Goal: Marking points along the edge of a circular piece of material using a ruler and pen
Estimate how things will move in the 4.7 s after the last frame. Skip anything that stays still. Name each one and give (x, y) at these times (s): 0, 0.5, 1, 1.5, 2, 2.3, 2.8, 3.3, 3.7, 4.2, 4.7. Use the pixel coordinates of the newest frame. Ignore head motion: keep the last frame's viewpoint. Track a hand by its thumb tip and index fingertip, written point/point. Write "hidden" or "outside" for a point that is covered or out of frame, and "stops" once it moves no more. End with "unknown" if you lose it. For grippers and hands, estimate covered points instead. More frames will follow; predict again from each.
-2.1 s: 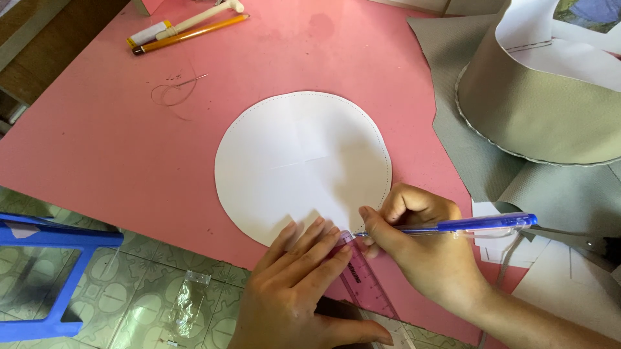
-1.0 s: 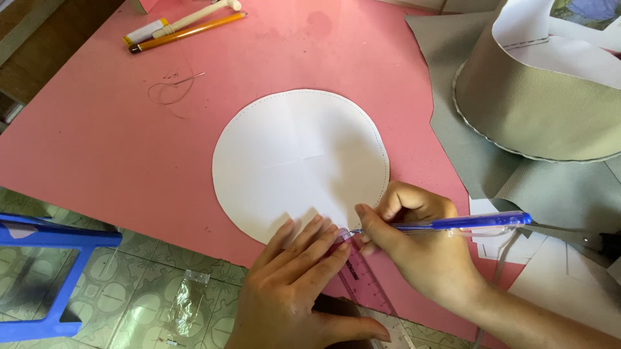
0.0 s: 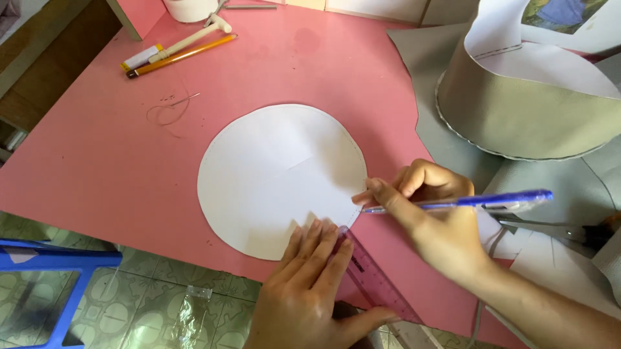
blue ballpoint pen: (458, 204) (438, 209) (439, 209) (435, 211) (434, 211) (429, 214) stops
pink transparent ruler: (384, 288) (386, 285) (380, 280) (379, 280) (377, 279) (377, 279) (376, 279) (374, 280) stops
left hand: (401, 312)/(348, 239) (397, 298)/(351, 235) (397, 299)/(349, 233) (397, 300)/(347, 235) (398, 297)/(347, 235) (397, 297)/(348, 234) (396, 295)/(347, 235) (393, 297)/(345, 237) stops
right hand: (374, 186)/(412, 209) (352, 205)/(383, 215) (360, 199)/(390, 219) (357, 201)/(381, 219) (357, 200)/(383, 218) (352, 205)/(376, 223) (353, 205)/(375, 224) (352, 204)/(379, 222) (352, 205)/(376, 223) stops

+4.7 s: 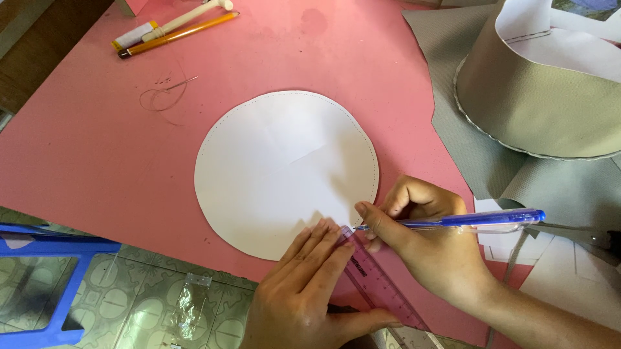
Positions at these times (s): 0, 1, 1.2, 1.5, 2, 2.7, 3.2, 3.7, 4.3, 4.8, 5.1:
left hand: (404, 312)/(355, 242) (406, 310)/(353, 245) (405, 312)/(354, 244) (405, 311)/(354, 245) (400, 315)/(352, 246) (399, 311)/(350, 246) (399, 312)/(350, 244) (400, 314)/(350, 247) (393, 312)/(348, 248) (391, 314)/(346, 248) (390, 318)/(344, 248)

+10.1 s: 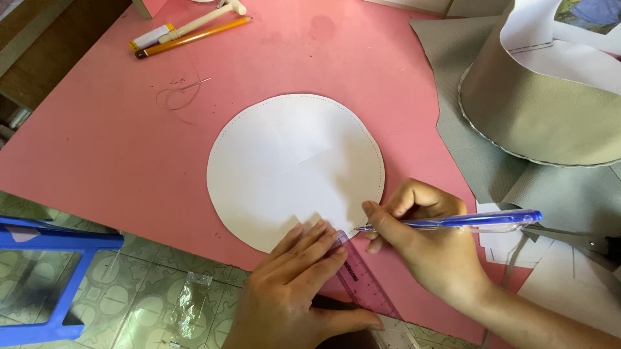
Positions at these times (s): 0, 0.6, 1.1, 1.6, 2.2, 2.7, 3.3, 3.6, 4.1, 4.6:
blue ballpoint pen: (448, 222) (440, 225) (437, 227) (435, 228) (500, 197) (479, 264) (579, 270) (567, 266) (579, 268) (435, 327)
pink transparent ruler: (367, 291) (366, 290) (365, 290) (366, 292) (299, 276) (252, 279) (170, 241) (170, 241) (150, 235) (392, 324)
white circular piece of material: (296, 175) (296, 175) (296, 175) (296, 175) (296, 175) (296, 175) (299, 199) (303, 206) (295, 175) (295, 175)
left hand: (384, 316)/(347, 250) (382, 316)/(346, 250) (380, 316)/(346, 251) (383, 318)/(346, 250) (270, 227)/(270, 177) (254, 257)/(237, 185) (286, 296)/(279, 243) outside/(318, 264) (142, 319)/(174, 300) outside
right hand: (367, 205)/(394, 228) (359, 211)/(383, 233) (357, 214)/(383, 233) (354, 216)/(380, 236) (456, 164)/(454, 149) (431, 270)/(429, 231) (537, 246)/(535, 223) (531, 243)/(524, 225) (542, 245)/(529, 226) (376, 333)/(370, 283)

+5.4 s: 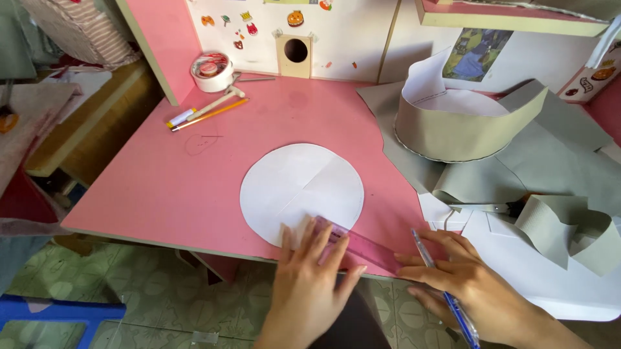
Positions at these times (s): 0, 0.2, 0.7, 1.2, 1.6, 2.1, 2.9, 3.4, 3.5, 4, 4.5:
blue ballpoint pen: (444, 289) (447, 276) (392, 191) (410, 204) (408, 193) (408, 200) (407, 207) stops
pink transparent ruler: (396, 264) (395, 271) (394, 262) (379, 241) (379, 240) (379, 243) (378, 246) (377, 246) stops
left hand: (363, 265)/(346, 237) (369, 268)/(356, 243) (380, 258)/(358, 240) (380, 248)/(357, 232) (382, 251)/(357, 235) (381, 252)/(359, 236) (380, 255)/(359, 241) (381, 257)/(359, 241) (380, 256)/(358, 240) (378, 258)/(356, 243) (376, 262)/(355, 245)
right hand: (411, 289)/(400, 274) (414, 276)/(402, 262) (358, 180)/(355, 192) (350, 202)/(369, 203) (353, 194)/(377, 203) (355, 199)/(376, 211) (354, 204)/(373, 218) stops

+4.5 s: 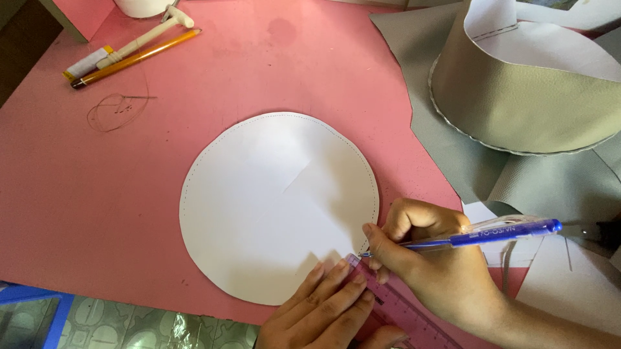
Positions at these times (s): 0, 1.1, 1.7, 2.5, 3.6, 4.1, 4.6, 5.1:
blue ballpoint pen: (461, 239) (457, 245) (463, 237) (476, 238) (460, 246) (458, 247) stops
left hand: (406, 327)/(373, 301) (426, 336)/(375, 300) (416, 317)/(375, 301) (412, 323)/(374, 303) (411, 325)/(370, 302) stops
right hand: (364, 229)/(402, 254) (365, 231)/(397, 259) (368, 225)/(402, 253) (375, 222)/(409, 253) (365, 231)/(402, 259) (364, 233)/(402, 261) (361, 235)/(393, 263) (361, 235)/(394, 261)

